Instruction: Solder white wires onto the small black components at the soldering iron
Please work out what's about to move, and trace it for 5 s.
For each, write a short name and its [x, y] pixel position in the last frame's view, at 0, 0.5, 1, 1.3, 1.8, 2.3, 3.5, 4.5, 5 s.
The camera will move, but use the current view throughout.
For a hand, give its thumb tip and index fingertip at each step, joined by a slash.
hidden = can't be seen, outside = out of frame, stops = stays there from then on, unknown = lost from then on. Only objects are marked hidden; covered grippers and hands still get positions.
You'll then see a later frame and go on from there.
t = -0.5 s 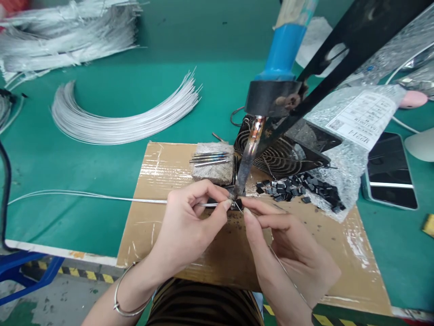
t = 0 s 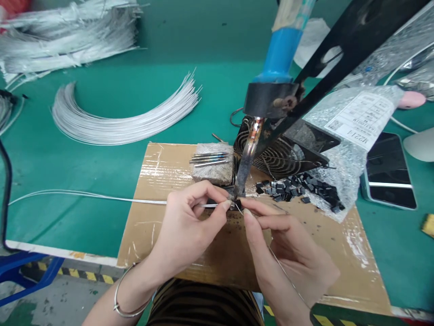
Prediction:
white wire pair with black component: [122, 199] [122, 195] [114, 223] stops
thin silver solder wire: [279, 264] [286, 260] [309, 264] [308, 268] [334, 261] [362, 276] [270, 286] [287, 250] [266, 259]
white wire pair: hidden hidden hidden hidden hidden [119, 130] [107, 192] [131, 192] [136, 192]
left hand: [229, 206]/[229, 212] [219, 211]/[228, 222] [205, 224]/[216, 231] [191, 214]/[196, 214] [157, 127]/[159, 131] [141, 125]/[142, 129] [162, 245]/[150, 261] [220, 229]/[213, 239] [223, 228]/[220, 237]
right hand: [246, 216]/[246, 229] [256, 214]/[257, 226] [265, 204]/[269, 220] [262, 207]/[263, 219] [311, 221]/[306, 228] [349, 222]/[328, 226] [221, 258]/[230, 276] [295, 233]/[249, 229] [233, 230]/[221, 229]

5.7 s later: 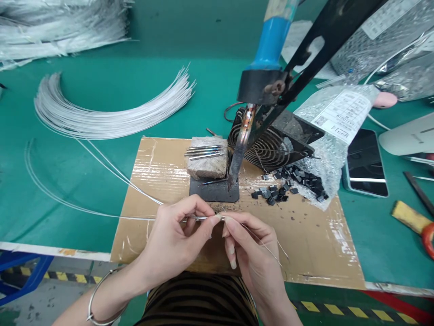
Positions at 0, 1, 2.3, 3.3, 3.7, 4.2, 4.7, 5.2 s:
thin silver solder wire: [262, 243] [263, 240] [263, 242] [269, 242] [262, 247] [290, 252] [290, 250] [279, 247]
small black component: hidden hidden hidden hidden [256, 195] [257, 193] [250, 202] [237, 218]
left hand: [216, 216]/[212, 226] [216, 220]/[212, 232] [218, 217]/[215, 226] [218, 220]/[215, 229] [218, 219]/[217, 229] [218, 218]/[220, 224] [218, 217]/[220, 226] [224, 222]/[224, 230]
right hand: [227, 222]/[221, 219] [229, 220]/[222, 227] [228, 220]/[225, 219] [232, 222]/[225, 227] [230, 222]/[225, 226] [252, 194]/[257, 201] [250, 199]/[252, 203] [237, 217]/[238, 216]

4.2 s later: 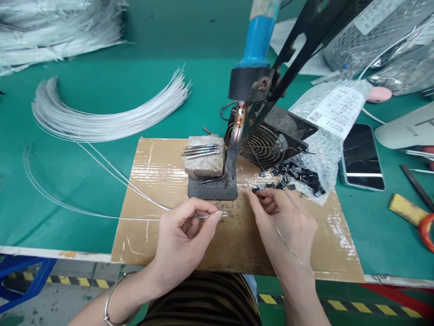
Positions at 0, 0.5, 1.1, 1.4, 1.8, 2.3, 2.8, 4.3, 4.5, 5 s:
thin silver solder wire: [288, 247] [289, 245] [276, 241] [271, 243] [269, 243] [256, 220] [268, 236] [269, 230] stops
white wire pair: [129, 185] [130, 185] [131, 184] [132, 181] [132, 180] [133, 177] [134, 173] [136, 168] stops
small black component: [255, 190] [247, 199] [234, 214] [230, 218] [231, 216] [229, 201] [227, 190] [229, 184] stops
left hand: [216, 215]/[218, 221] [216, 215]/[218, 223] [221, 219]/[222, 227] [225, 219]/[224, 228] [225, 216]/[225, 225] [222, 204]/[220, 210] [220, 195]/[218, 201] [222, 188]/[220, 193] stops
right hand: [250, 191]/[255, 198] [248, 196]/[250, 201] [235, 214]/[236, 213] [230, 216]/[229, 216] [239, 213]/[228, 209] [260, 215]/[258, 231] [240, 204]/[244, 220] [241, 201]/[246, 214] stops

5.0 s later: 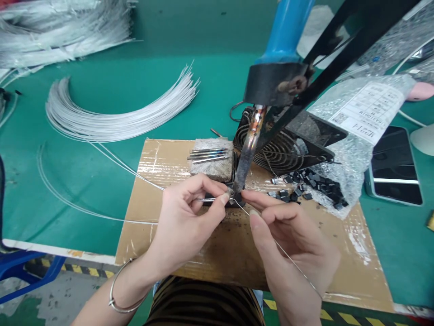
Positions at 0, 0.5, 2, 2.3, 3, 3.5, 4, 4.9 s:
thin silver solder wire: [285, 253] [284, 253] [281, 255] [281, 255] [278, 258] stops
right hand: [250, 213]/[257, 231] [250, 214]/[256, 230] [248, 214]/[251, 228] [247, 215]/[252, 230] [244, 217]/[249, 227] [243, 216]/[248, 226] stops

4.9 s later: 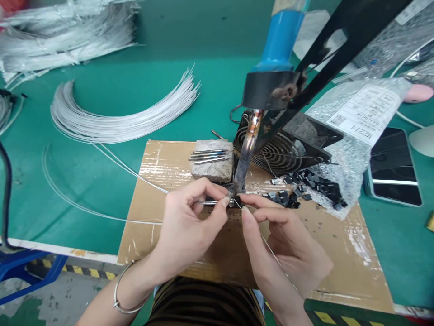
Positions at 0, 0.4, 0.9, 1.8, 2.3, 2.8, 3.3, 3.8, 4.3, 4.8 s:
thin silver solder wire: [275, 256] [273, 257] [273, 257] [273, 258] hidden hidden hidden [375, 293] [386, 274] [273, 283]
white wire pair: [140, 177] [140, 176] [139, 176] [139, 177] [109, 225] [113, 216] [119, 214] stops
small black component: [237, 200] [237, 200] [237, 201] [236, 201] [216, 220] [214, 225] [209, 231] stops
white wire pair: hidden hidden hidden hidden hidden hidden hidden [125, 128] [96, 158] [114, 194]
left hand: [227, 203]/[227, 212] [227, 202]/[229, 209] [227, 202]/[228, 209] [227, 203]/[228, 211] [203, 221]/[213, 227] [200, 218]/[205, 219] [161, 129]/[163, 128] [146, 119]/[145, 122] [139, 157]/[133, 166] [178, 228]/[163, 236]

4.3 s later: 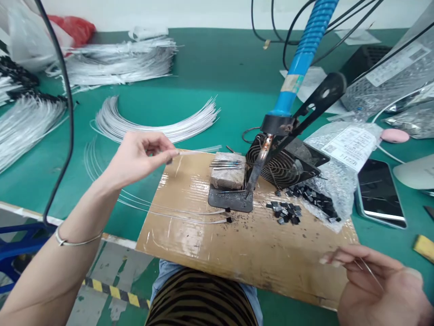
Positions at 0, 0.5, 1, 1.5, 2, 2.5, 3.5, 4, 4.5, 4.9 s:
thin silver solder wire: [370, 273] [276, 266] [278, 260] [271, 251] [276, 250] [270, 244] [274, 240] stops
white wire pair: [153, 152] [160, 179] [161, 181] [167, 181] stops
left hand: [180, 156]/[174, 162] [204, 212]/[191, 217] [203, 212]/[195, 219] [239, 225]/[231, 235] [237, 215]/[231, 223] [233, 215]/[229, 225] [238, 219]/[231, 230] [238, 217]/[232, 227] stops
right hand: [395, 274]/[349, 257] [242, 242]/[242, 254] [246, 232]/[248, 251] [251, 226]/[249, 242] [253, 219]/[240, 216] [242, 221]/[236, 217] [244, 221]/[238, 228] [244, 218]/[238, 225] [248, 217]/[240, 217] [241, 219]/[238, 218]

